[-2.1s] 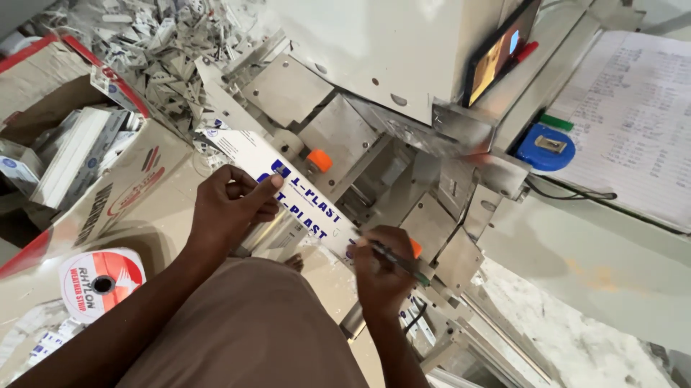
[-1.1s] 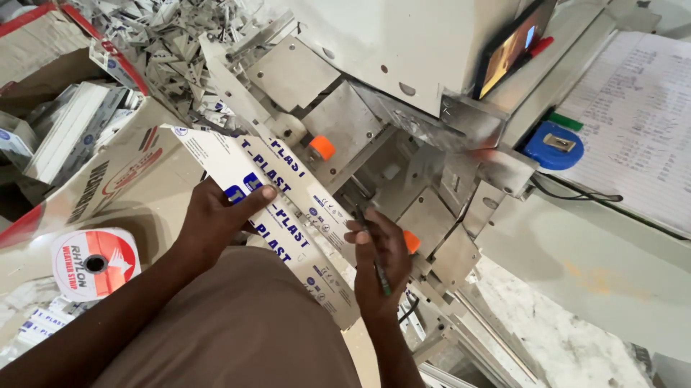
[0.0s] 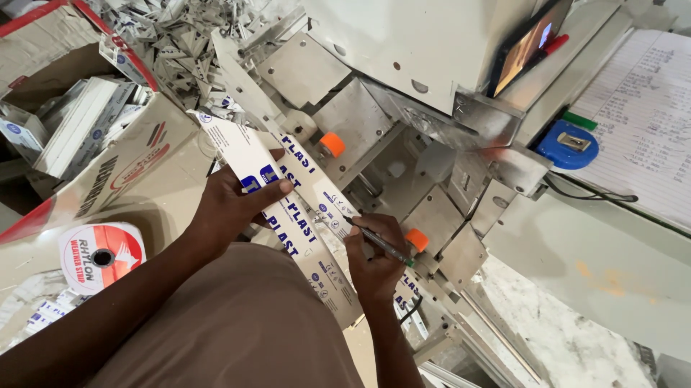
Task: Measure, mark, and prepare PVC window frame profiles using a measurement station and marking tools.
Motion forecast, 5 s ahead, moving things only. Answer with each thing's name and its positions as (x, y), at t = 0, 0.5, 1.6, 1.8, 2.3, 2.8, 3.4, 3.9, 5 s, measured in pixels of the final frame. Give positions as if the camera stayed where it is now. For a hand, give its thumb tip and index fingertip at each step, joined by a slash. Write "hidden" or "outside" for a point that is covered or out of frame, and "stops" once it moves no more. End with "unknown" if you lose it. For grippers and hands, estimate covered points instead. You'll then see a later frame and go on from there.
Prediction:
short white I-PLAST PVC profile: (281, 212) (276, 213) (283, 220) (280, 222) (270, 219) (272, 217) (382, 217) (425, 238) (618, 208)
black marker pen with green end: (380, 241) (382, 243) (371, 231) (361, 224) (363, 220) (398, 238) (359, 264) (404, 264) (487, 355)
left hand: (287, 186)/(281, 158) (286, 187)/(281, 160) (293, 190)/(286, 162) (296, 194)/(291, 162) (293, 193)/(288, 161) (293, 190)/(290, 160) (296, 203)/(286, 189) (368, 253)/(348, 246) (445, 241)/(427, 216)
right hand: (352, 230)/(356, 220) (353, 232)/(356, 221) (342, 222)/(346, 210) (332, 215)/(335, 202) (334, 215)/(335, 202) (365, 220)/(367, 210) (337, 252)/(360, 217) (380, 260)/(392, 228) (517, 335)/(506, 301)

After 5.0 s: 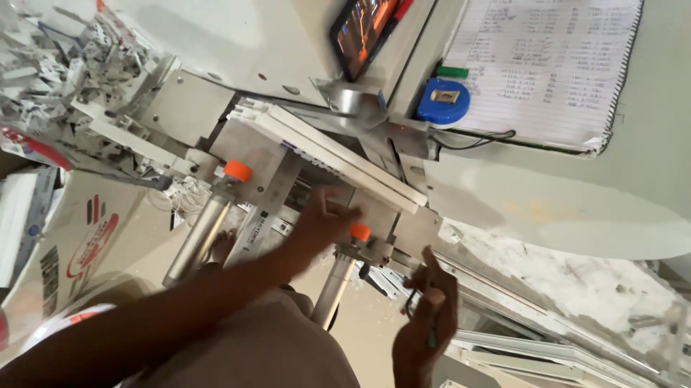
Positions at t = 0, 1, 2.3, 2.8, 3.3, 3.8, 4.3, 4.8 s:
short white I-PLAST PVC profile: (329, 154) (329, 154) (329, 154) (329, 154) (361, 191) (357, 196) (335, 198) (318, 186)
black marker pen with green end: (430, 318) (501, 306) (498, 235) (479, 88) stops
green marker cap: (452, 72) (514, 104) (435, 195) (488, 63) stops
left hand: (362, 213)/(343, 193) (520, 108)/(516, 95) (390, 238)/(408, 201) (357, 267)/(357, 241) (333, 238)/(332, 213) (325, 237)/(326, 213) (285, 189)/(289, 177) (218, 148)/(216, 133)
right hand: (439, 290)/(428, 254) (486, 290)/(490, 280) (503, 235)/(515, 233) (509, 97)/(528, 89) (348, 211)/(358, 191) (352, 202)/(350, 185) (348, 197)/(344, 190) (344, 192)/(340, 183)

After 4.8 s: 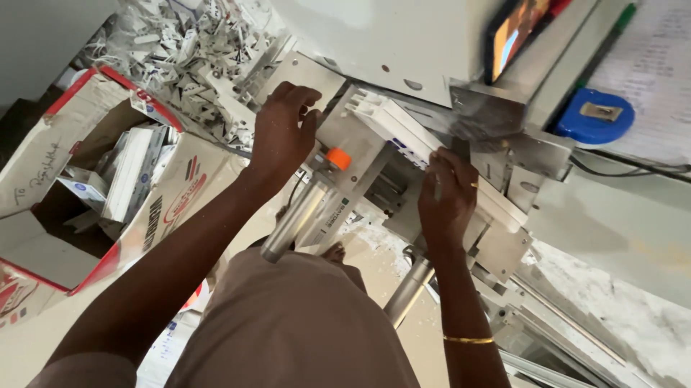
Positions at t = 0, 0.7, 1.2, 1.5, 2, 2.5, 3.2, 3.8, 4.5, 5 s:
short white I-PLAST PVC profile: (430, 153) (424, 143) (435, 150) (450, 160) (474, 176) (474, 175) (475, 180) (432, 167) (401, 120) (399, 101)
left hand: (315, 113)/(316, 98) (365, 116)/(371, 104) (376, 119)/(384, 107) (384, 125)/(394, 115) (439, 174)/(453, 161) (435, 170)/(448, 161) (433, 158)/(459, 148) (411, 149)/(428, 139) (410, 155)/(415, 144) (402, 151)/(405, 138)
right hand: (432, 169)/(430, 159) (432, 171)/(431, 162) (438, 173)/(438, 165) (444, 181)/(445, 170) (451, 183)/(455, 169) (452, 178)/(453, 165) (450, 172)/(455, 156) (427, 163)/(428, 149) (426, 163)/(427, 147) (408, 169)/(415, 159)

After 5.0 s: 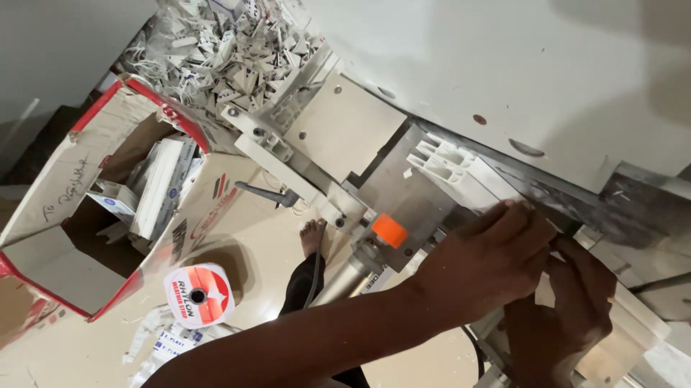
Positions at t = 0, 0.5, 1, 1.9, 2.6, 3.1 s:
short white I-PLAST PVC profile: (529, 232) (526, 227) (576, 273) (569, 288) (602, 265) (597, 255)
left hand: (519, 261)/(525, 242) (519, 258)/(519, 244) (548, 273)/(575, 261) (519, 260)/(553, 267) (537, 250)/(587, 247) (542, 244)/(581, 242)
right hand: (522, 266)/(536, 258) (525, 262)/(533, 253) (556, 281)/(569, 270) (550, 294)/(563, 282) (574, 268)/(585, 255) (569, 261)/(587, 248)

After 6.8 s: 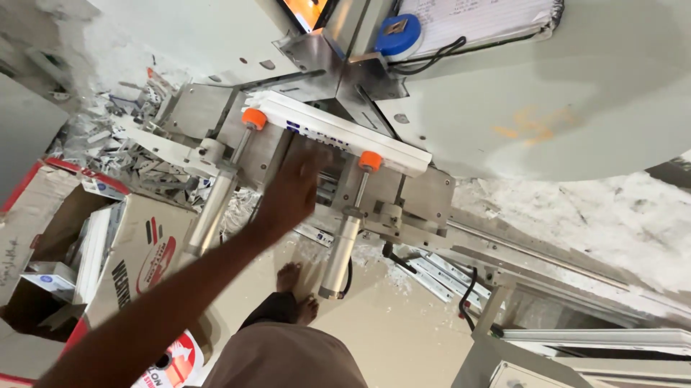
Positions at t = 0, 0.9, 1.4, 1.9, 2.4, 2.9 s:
long white BAYDEE PVC strip: hidden (302, 167) (268, 241) (261, 317) (287, 298) (276, 269)
left hand: (310, 183)/(327, 156) (291, 224)/(273, 203) (233, 386)/(214, 365) outside (297, 305)/(293, 251) (289, 270)/(310, 216)

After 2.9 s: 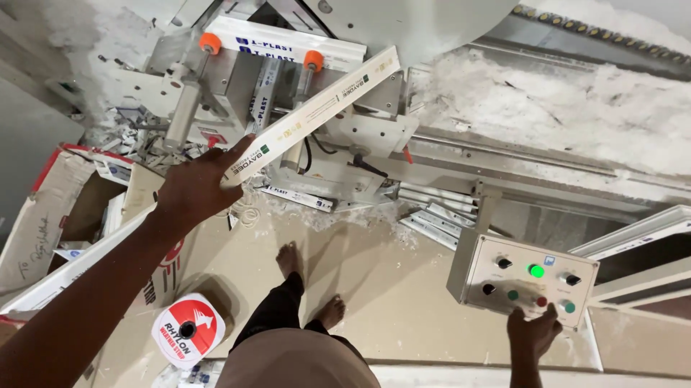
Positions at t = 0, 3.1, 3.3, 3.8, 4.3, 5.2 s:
long white BAYDEE PVC strip: (216, 181) (180, 163) (181, 163) (176, 165) (178, 165) (178, 187)
left hand: (238, 193)/(249, 136) (206, 180)/(213, 121) (207, 178)/(214, 120) (203, 178)/(210, 121) (205, 178)/(209, 121) (210, 201)/(214, 141)
right hand: (517, 310)/(555, 307) (514, 319)/(548, 305) (515, 321)/(550, 305) (498, 315)/(538, 308) (486, 307)/(507, 300) (489, 308)/(511, 299)

